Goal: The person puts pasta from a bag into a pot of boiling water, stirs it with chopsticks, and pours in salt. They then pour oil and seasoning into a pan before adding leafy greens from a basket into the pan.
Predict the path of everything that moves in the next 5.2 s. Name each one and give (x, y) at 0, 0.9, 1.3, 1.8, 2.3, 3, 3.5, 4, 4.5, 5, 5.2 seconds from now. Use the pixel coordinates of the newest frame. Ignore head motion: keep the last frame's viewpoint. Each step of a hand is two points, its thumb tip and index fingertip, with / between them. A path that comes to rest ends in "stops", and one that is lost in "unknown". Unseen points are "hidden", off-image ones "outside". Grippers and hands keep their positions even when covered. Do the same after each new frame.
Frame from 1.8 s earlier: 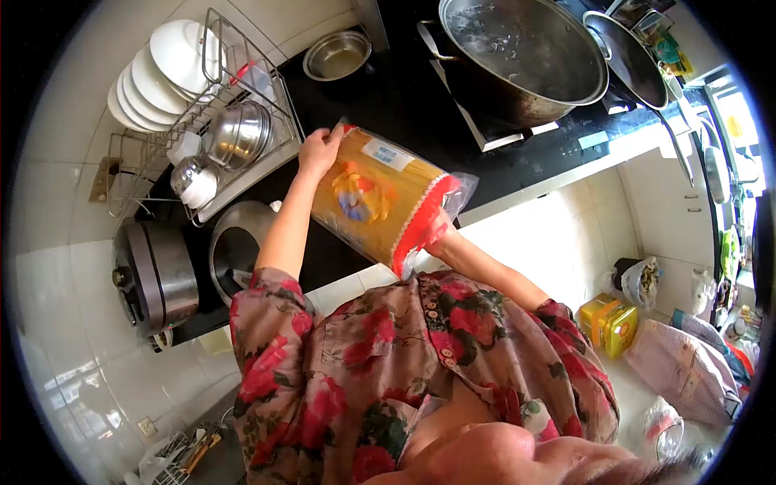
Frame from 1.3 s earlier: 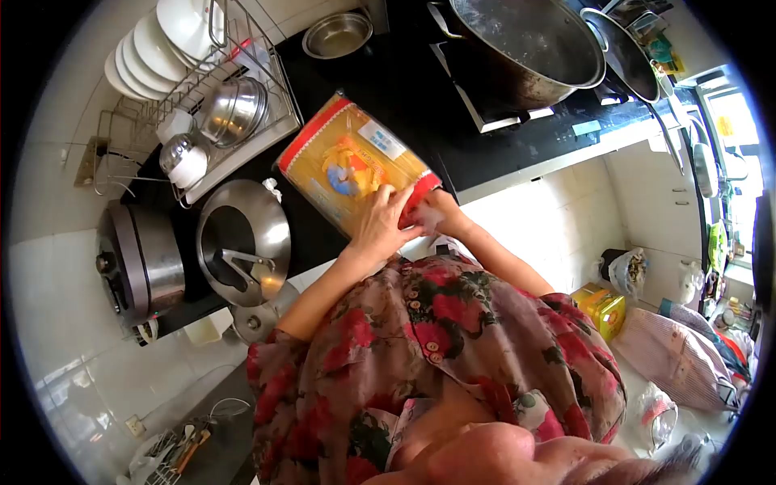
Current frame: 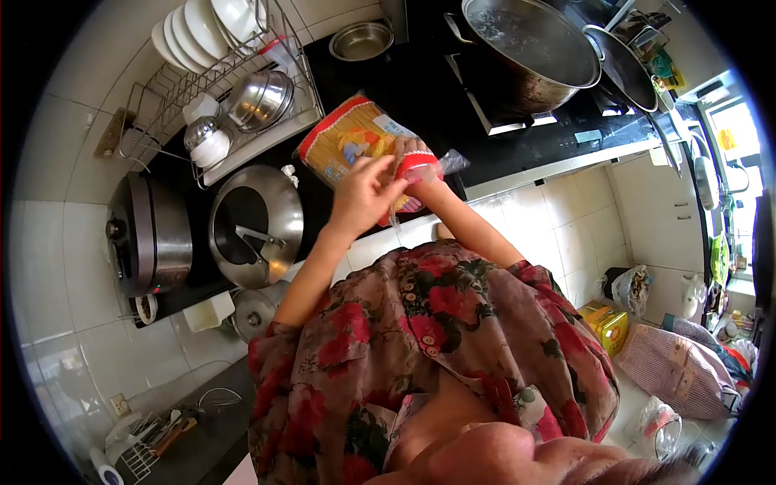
red-trimmed plastic pasta bag: (361, 150) (358, 161) (363, 161) (379, 162) (379, 162) (379, 159) (381, 159) (370, 162) (380, 166) (413, 163) (413, 163)
bundle of yellow spaghetti: hidden hidden hidden (431, 198) (428, 218) (479, 277) (474, 293) (366, 281) (370, 258) (437, 243) (478, 226)
bundle of yellow spaghetti: hidden hidden hidden hidden hidden hidden hidden hidden (422, 196) (509, 222) (554, 219)
left hand: (398, 182)/(389, 161) (351, 214)/(343, 200) (407, 237)/(419, 240) (434, 190)/(448, 185) (430, 205)/(433, 204) (468, 259)/(477, 259) (451, 294)/(464, 279) (358, 271)/(372, 258) (363, 245)/(376, 234) (422, 227)/(434, 218) (458, 215)/(468, 207)
right hand: (389, 166)/(399, 147) (376, 170)/(378, 143) (399, 190)/(392, 171) (435, 214)/(442, 202) (469, 212)/(462, 211) (392, 190)/(391, 165) (372, 176)/(380, 150) (377, 179)/(375, 154) (424, 204)/(421, 190) (533, 252)/(525, 231) (575, 255)/(564, 229)

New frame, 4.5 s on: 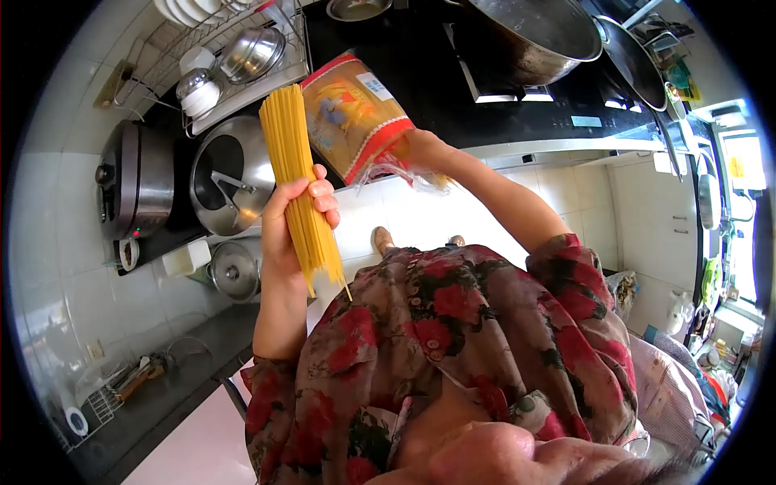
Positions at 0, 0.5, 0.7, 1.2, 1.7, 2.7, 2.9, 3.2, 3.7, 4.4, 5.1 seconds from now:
red-trimmed plastic pasta bag: (352, 118) (391, 115) stops
bundle of yellow spaghetti: (299, 188) (366, 176) (410, 159) (542, 53) (548, 27) (594, 32) hidden hidden hidden hidden hidden
bundle of yellow spaghetti: (390, 150) (479, 185) (528, 187) (611, 68) (601, 23) (611, 31) hidden hidden hidden hidden hidden
single spaghetti strand: hidden hidden hidden hidden hidden hidden (656, 82) (656, 82) (656, 82) (615, 128) (599, 126)
left hand: (302, 180)/(318, 170) (360, 164)/(376, 157) (397, 151)/(412, 146) (561, 58)/(549, 54) (567, 29)/(560, 31) outside unknown
right hand: (392, 159)/(392, 146) (503, 222)/(498, 199) (550, 231)/(541, 202) (619, 112)/(612, 87) (615, 53)/(610, 38) unknown

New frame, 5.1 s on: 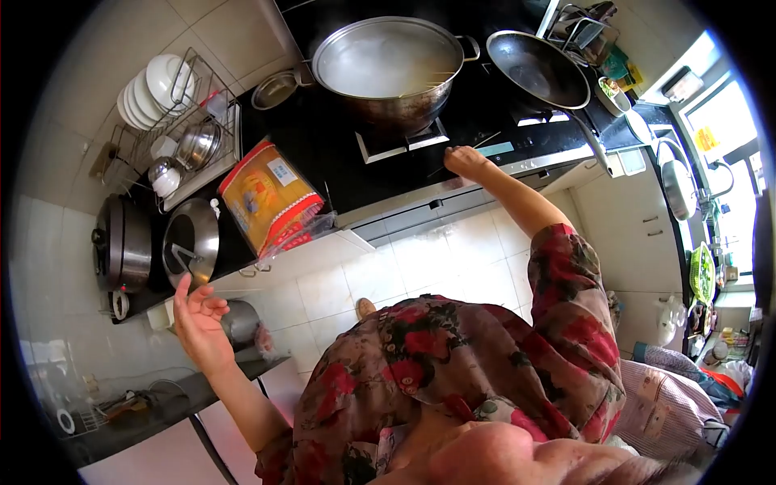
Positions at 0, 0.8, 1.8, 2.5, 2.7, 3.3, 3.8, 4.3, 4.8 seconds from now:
red-trimmed plastic pasta bag: (272, 198) (272, 198) (254, 200) (235, 202) (231, 203) (239, 193) (246, 193) (245, 195) (231, 208)
single spaghetti strand: (468, 152) (474, 15) hidden hidden hidden hidden hidden hidden hidden
thick bundle of yellow spaghetti: hidden hidden hidden hidden hidden hidden hidden (277, 207) (332, 251)
left hand: (176, 300)/(188, 275) (250, 245)/(266, 227) (287, 236)/(277, 219) (257, 269)/(256, 264) (247, 265)/(248, 258) (237, 258)/(238, 249) (236, 259)/(237, 248) (238, 263)/(239, 253) (242, 272)/(244, 256)
right hand: (456, 161)/(455, 159) (463, 31)/(467, 25) (318, 240)/(318, 232) (278, 233)/(275, 226) (265, 244)/(264, 238) (265, 215)/(271, 190) (268, 203)/(278, 182) (279, 223)/(284, 213) (352, 289)/(355, 268)

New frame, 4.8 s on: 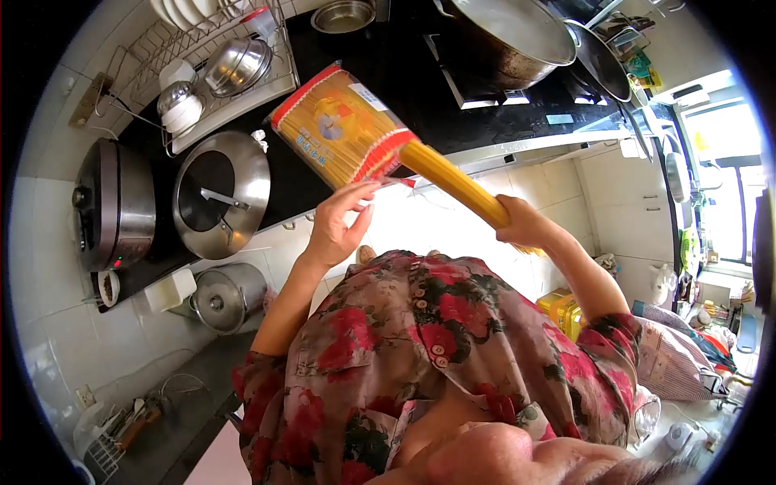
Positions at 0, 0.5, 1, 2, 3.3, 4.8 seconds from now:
red-trimmed plastic pasta bag: (343, 127) (367, 124) (367, 124) (321, 132) (333, 123) (335, 128)
thick bundle of yellow spaghetti: (467, 192) (390, 168) (289, 221) (248, 216) (256, 200) (404, 141)
left hand: (378, 211)/(385, 189) (433, 155)/(439, 155) (283, 200)/(285, 195) (217, 200)/(218, 192) (241, 174)/(247, 171) (441, 140)/(453, 131)
right hand: (496, 232)/(492, 210) (445, 216)/(449, 204) (413, 172)/(397, 161) (372, 161)/(359, 158) (369, 153)/(366, 151) (488, 179)/(477, 136)

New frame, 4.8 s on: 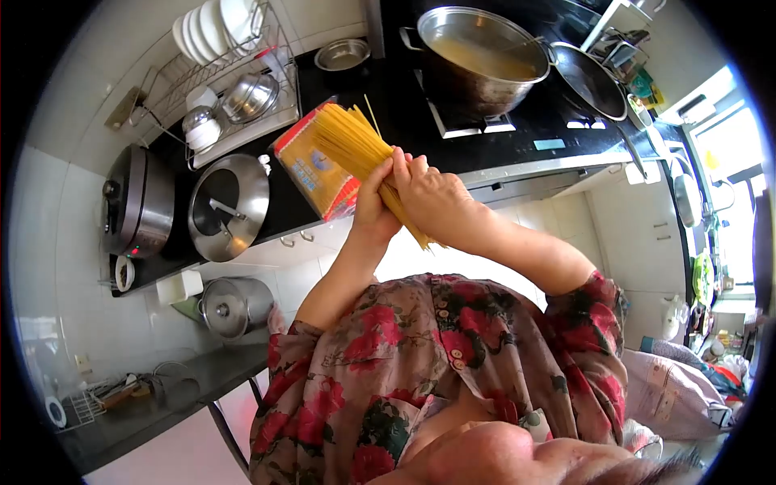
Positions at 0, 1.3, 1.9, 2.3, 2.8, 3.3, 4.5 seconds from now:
red-trimmed plastic pasta bag: (313, 170) (313, 170) (313, 170) (313, 170) (313, 170) (334, 160) (330, 160)
thick bundle of yellow spaghetti: (376, 167) (394, 103) (515, 54) (497, 62) stops
left hand: (385, 161)/(399, 153) (380, 72)/(400, 75) (522, 23)/(522, 29) outside/(500, 3) (306, 68)/(302, 52) (309, 212)/(309, 204) (302, 239)/(302, 233)
right hand: (424, 193)/(403, 153) (391, 147)/(409, 79) (538, 50)/(529, 47) outside (595, 174)/(587, 144) (383, 192)/(381, 194) (356, 180)/(359, 166)

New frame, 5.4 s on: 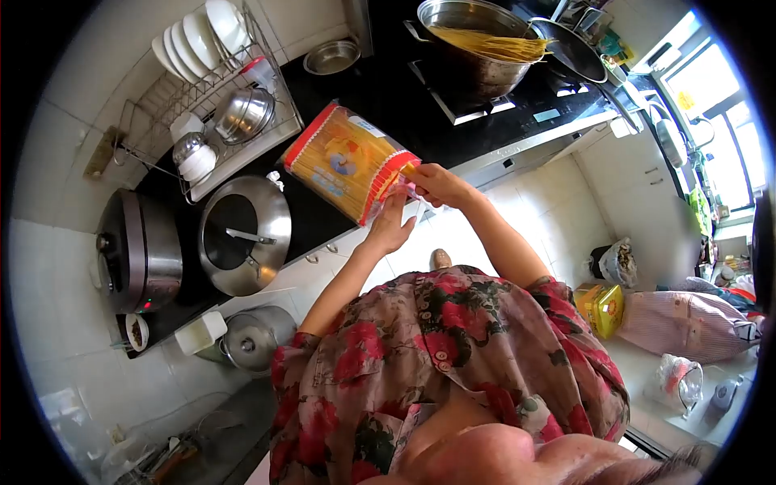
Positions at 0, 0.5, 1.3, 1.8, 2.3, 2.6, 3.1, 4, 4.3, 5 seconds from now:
small bundle of yellow spaghetti: (398, 171) (439, 180) (394, 173) (395, 175) (393, 173) (440, 182) (530, 36) hidden hidden hidden
left hand: (416, 219)/(406, 184) (438, 217)/(431, 199) (406, 224)/(409, 222) (404, 228)/(407, 225) (412, 227)/(414, 226) (397, 225)/(403, 225) (467, 162)/(474, 159) (560, 181)/(560, 189) (608, 202)/(604, 207) (665, 190)/(663, 196)
right hand: (409, 172)/(412, 185) (471, 202)/(464, 209) (401, 174)/(406, 183) (407, 178)/(414, 189) (402, 173)/(406, 183) (472, 198)/(472, 207) (555, 56)/(560, 63) (619, 182)/(614, 179) (650, 215)/(645, 213) (676, 197)/(673, 193)

